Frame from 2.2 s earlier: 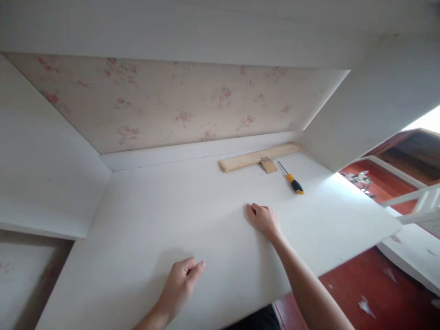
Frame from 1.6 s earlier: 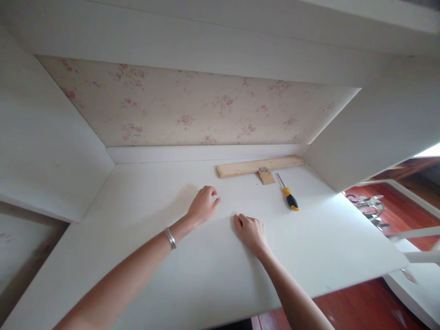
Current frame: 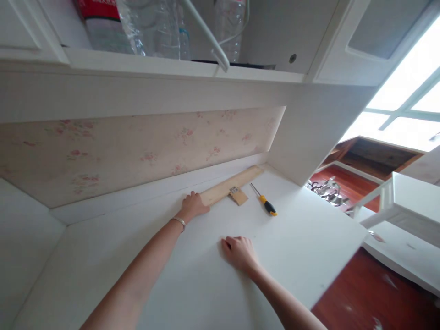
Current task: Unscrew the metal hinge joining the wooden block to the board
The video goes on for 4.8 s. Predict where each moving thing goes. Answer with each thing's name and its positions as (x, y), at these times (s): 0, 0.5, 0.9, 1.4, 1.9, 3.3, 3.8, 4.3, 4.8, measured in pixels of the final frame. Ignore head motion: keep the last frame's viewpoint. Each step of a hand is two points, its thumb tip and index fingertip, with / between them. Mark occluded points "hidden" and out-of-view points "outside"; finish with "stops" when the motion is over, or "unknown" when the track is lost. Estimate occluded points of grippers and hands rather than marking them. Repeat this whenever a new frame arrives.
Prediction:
wooden board with hinged block: (229, 186) (209, 198) (189, 214) (180, 235) (185, 224) (182, 226) stops
yellow and black screwdriver: (263, 200) (263, 200) (263, 200) (263, 200) (263, 200) (263, 207) (244, 259) stops
left hand: (207, 209)/(199, 199) (185, 227)/(177, 217) (141, 262)/(138, 238) (120, 292)/(122, 258) (130, 269)/(129, 242) outside/(125, 319) outside/(124, 321) outside/(125, 323) outside/(125, 319)
right hand: (224, 240)/(228, 249) (224, 242)/(228, 251) (233, 240)/(236, 254) (241, 249)/(243, 262) (230, 254)/(234, 267) (258, 214)/(262, 212) (242, 276)/(245, 266) (245, 282)/(250, 267) (240, 276)/(246, 264)

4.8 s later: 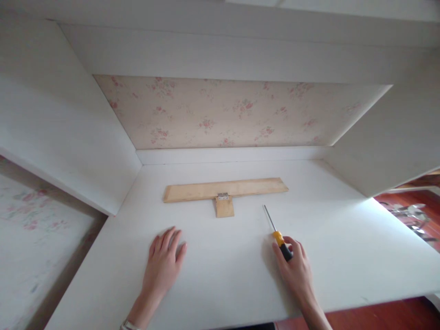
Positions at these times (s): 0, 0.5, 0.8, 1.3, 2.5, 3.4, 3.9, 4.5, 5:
yellow and black screwdriver: (278, 237) (278, 237) (281, 239) (271, 231) (213, 198) (219, 199) (213, 196) (212, 200) (215, 196)
left hand: (184, 246)/(182, 232) (216, 217)/(215, 213) (224, 206)/(222, 211) (217, 220)/(214, 226) (213, 222)/(212, 214) (214, 213)/(215, 217) stops
right hand: (276, 245)/(282, 239) (280, 250)/(285, 244) (290, 251)/(294, 248) (297, 216)/(293, 216) (222, 175)/(220, 185) (227, 177)/(224, 186) (210, 183)/(218, 182) (214, 196)/(213, 187) (210, 195)/(215, 182)

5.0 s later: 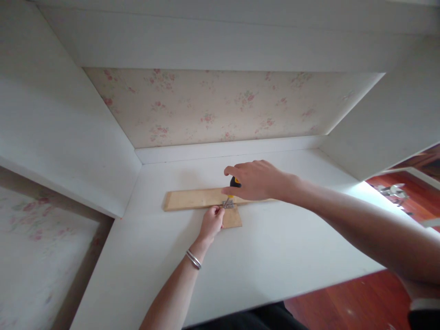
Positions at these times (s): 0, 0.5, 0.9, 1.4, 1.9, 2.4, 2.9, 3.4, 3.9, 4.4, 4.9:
right hand: (228, 189)/(228, 176) (231, 181)/(223, 176) (231, 186)/(224, 179) (227, 182)/(223, 175) (230, 187)/(222, 178) (229, 185)/(224, 176) (232, 192)/(222, 181) (234, 186)/(235, 184) (229, 189)/(227, 179) (231, 187)/(223, 181) (227, 185)/(227, 179)

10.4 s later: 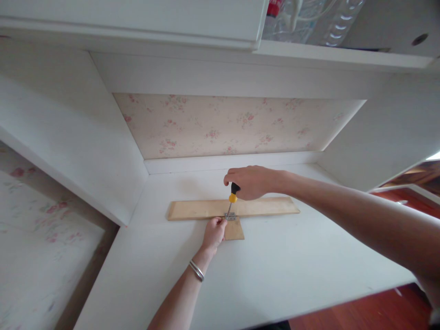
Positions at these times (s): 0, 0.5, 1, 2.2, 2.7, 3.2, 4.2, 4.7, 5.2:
right hand: (236, 194)/(227, 187) (239, 191)/(235, 192) (239, 194)/(236, 188) (238, 186)/(233, 183) (232, 184)/(231, 183) (230, 185)/(224, 180) (236, 190)/(232, 188) (243, 186)/(233, 190) (245, 190)/(237, 194)

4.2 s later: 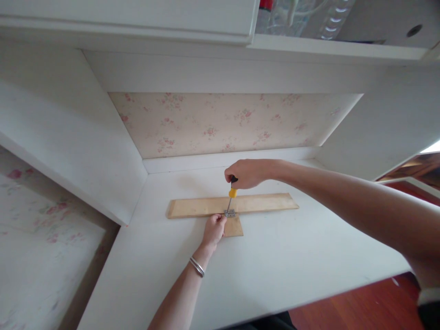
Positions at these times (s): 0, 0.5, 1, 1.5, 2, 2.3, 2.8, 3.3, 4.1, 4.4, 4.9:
yellow and black screwdriver: (232, 192) (231, 193) (234, 195) (231, 195) (233, 197) (234, 197) (257, 196) (274, 219) (270, 229) stops
small metal screw: (226, 215) (226, 215) (226, 215) (227, 214) (227, 215) (227, 215) (225, 216) (232, 212) (227, 213) (190, 207) (162, 206)
left hand: (227, 216)/(227, 221) (227, 217)/(227, 222) (227, 218)/(227, 222) (228, 217)/(229, 223) (228, 217)/(228, 223) (228, 217)/(229, 223) (228, 218)/(229, 222) (226, 220)/(233, 217) (225, 209)/(224, 219) (194, 206)/(192, 214) (161, 208)/(158, 209)
right hand: (235, 187)/(231, 184) (241, 183)/(232, 187) (243, 186)/(236, 190) (227, 192)/(225, 182) (243, 188)/(230, 191) (248, 189)/(234, 197) (271, 194)/(267, 188) (290, 224)/(287, 218) (285, 233)/(280, 227) (282, 238)/(279, 227) (280, 235)/(277, 229)

